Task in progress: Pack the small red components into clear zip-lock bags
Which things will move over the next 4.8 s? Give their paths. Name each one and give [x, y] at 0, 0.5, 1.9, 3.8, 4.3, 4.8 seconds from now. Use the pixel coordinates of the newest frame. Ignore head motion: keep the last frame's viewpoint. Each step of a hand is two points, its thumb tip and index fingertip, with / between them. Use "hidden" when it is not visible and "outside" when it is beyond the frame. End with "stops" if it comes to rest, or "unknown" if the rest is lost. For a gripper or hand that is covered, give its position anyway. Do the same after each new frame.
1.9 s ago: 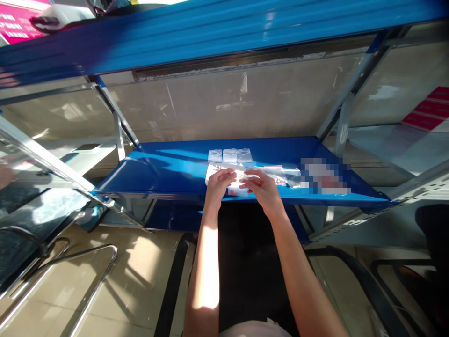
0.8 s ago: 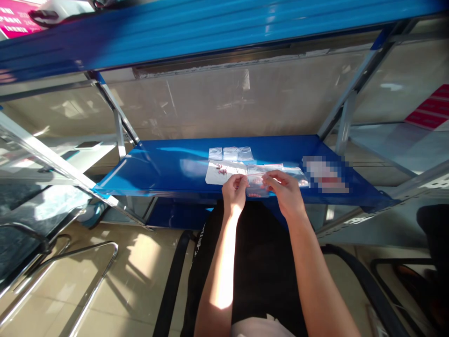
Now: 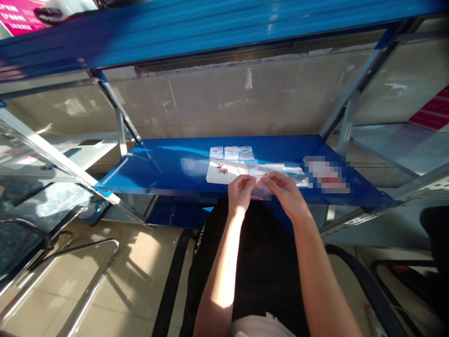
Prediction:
clear zip-lock bag: [260, 187] [262, 190] [293, 177] [287, 174] stops
clear zip-lock bag: [232, 153] [232, 153] [232, 153] [231, 153] [233, 146] [240, 177]
left hand: [257, 177]/[256, 179] [260, 181]/[259, 183] [288, 183]/[283, 180] [228, 158]/[225, 154] [227, 148]/[227, 148] [232, 182]/[235, 178]

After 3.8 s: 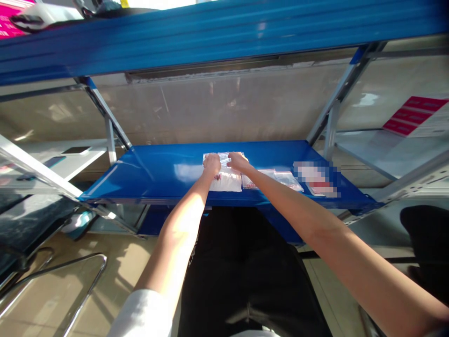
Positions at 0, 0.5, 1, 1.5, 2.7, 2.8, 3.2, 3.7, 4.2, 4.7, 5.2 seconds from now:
clear zip-lock bag: [224, 159] [225, 153] [232, 185] [229, 189] [218, 194] [218, 194] [213, 194] [201, 180] [200, 177] stops
left hand: [221, 165]/[218, 160] [220, 155]/[220, 155] [225, 189]/[228, 186] [230, 195]/[226, 185] [229, 195]/[220, 179] [229, 195]/[220, 179] [224, 195]/[215, 182] [212, 182]/[204, 174] [212, 178]/[204, 171] [221, 177]/[215, 170] [215, 171]/[210, 165]
right hand: [226, 165]/[227, 160] [225, 153]/[230, 157] [238, 181]/[240, 170] [239, 183]/[241, 185] [226, 188]/[229, 197] [225, 188]/[228, 197] [222, 179]/[221, 183] [217, 172]/[218, 170] [220, 169]/[219, 171] [215, 170]/[214, 174] [218, 165]/[216, 166]

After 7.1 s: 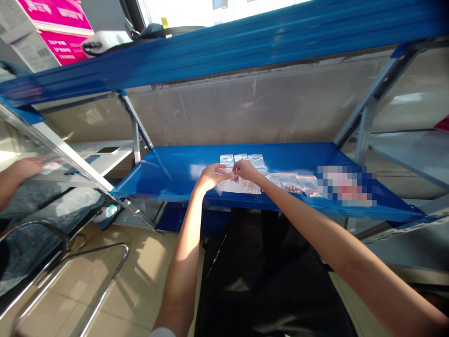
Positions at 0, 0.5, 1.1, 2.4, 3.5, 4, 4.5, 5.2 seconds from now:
clear zip-lock bag: [221, 181] [221, 182] [224, 184] [221, 184] [219, 183] [220, 185] [233, 188] [256, 195]
left hand: [234, 175]/[226, 168] [232, 175]/[225, 169] [236, 177]/[231, 170] [234, 177]/[229, 172] [230, 173]/[223, 169] [232, 175]/[224, 169] [249, 184]/[244, 176] [256, 182]/[252, 181]
right hand: [236, 172]/[233, 173] [233, 167]/[233, 170] [228, 162]/[228, 168] [227, 169]/[229, 174] [232, 176]/[230, 176] [233, 167]/[232, 170] [240, 175]/[236, 179] [258, 194]/[259, 181]

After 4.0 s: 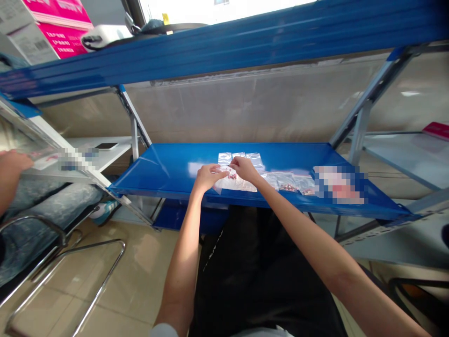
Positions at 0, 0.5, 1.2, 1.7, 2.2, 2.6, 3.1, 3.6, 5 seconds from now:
clear zip-lock bag: [219, 183] [232, 186] [254, 192] [271, 199] [269, 196] [266, 200] [268, 200] [277, 204] [274, 180]
left hand: [230, 173]/[223, 167] [246, 182]/[242, 174] [253, 179]/[250, 179] [262, 187]/[260, 190] [262, 186]/[260, 188] [262, 188]/[261, 190] [262, 189]/[264, 191] [270, 193]/[270, 188] [257, 169]/[257, 165]
right hand: [231, 166]/[231, 168] [238, 173]/[235, 176] [255, 191]/[257, 179] [273, 189]/[273, 190] [273, 185]/[273, 190] [265, 189]/[265, 193] [265, 190]/[265, 195] [275, 192]/[274, 192] [277, 167]/[282, 164]

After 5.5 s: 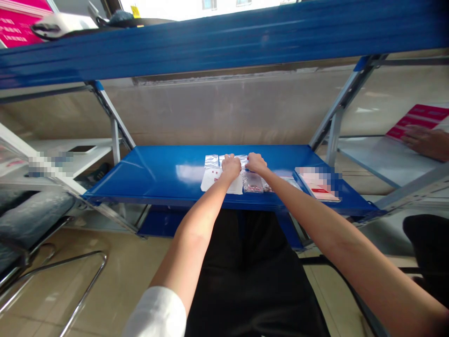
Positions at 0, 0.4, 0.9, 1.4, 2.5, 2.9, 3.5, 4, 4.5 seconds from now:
clear zip-lock bag: [243, 162] [246, 162] [250, 162] [239, 180] [229, 179] [226, 186] [224, 185] [221, 178] [215, 175]
left hand: [240, 166]/[240, 166] [241, 161]/[242, 165] [225, 173]/[228, 169] [211, 188]/[212, 189] [226, 185]/[224, 189] [221, 189]/[208, 190] [213, 187]/[204, 187] [230, 185]/[221, 163] [228, 180]/[220, 165]
right hand: [247, 167]/[247, 162] [246, 163]/[248, 162] [248, 165]/[252, 162] [231, 182]/[230, 180] [235, 174]/[236, 166] [230, 175]/[235, 174] [232, 175]/[234, 175] [223, 176]/[228, 180] [220, 173]/[223, 177]

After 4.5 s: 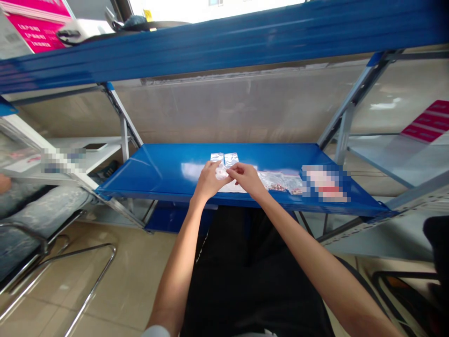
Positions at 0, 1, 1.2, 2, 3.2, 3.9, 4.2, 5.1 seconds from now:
clear zip-lock bag: [222, 172] [211, 170] [209, 170] [210, 177] [208, 181] [212, 182] [212, 182] [214, 186]
left hand: [233, 177]/[226, 163] [217, 169]/[210, 167] [216, 169]/[208, 172] [224, 175]/[215, 173] [220, 174]/[213, 168] [224, 174]/[218, 167] [223, 174]/[217, 167] [226, 178]/[220, 171]
right hand: [226, 170]/[229, 175] [222, 170]/[220, 170] [223, 170]/[221, 172] [215, 166]/[217, 170] [213, 166]/[216, 170] [226, 169]/[226, 171] [229, 178]/[226, 179] [226, 168]/[228, 171]

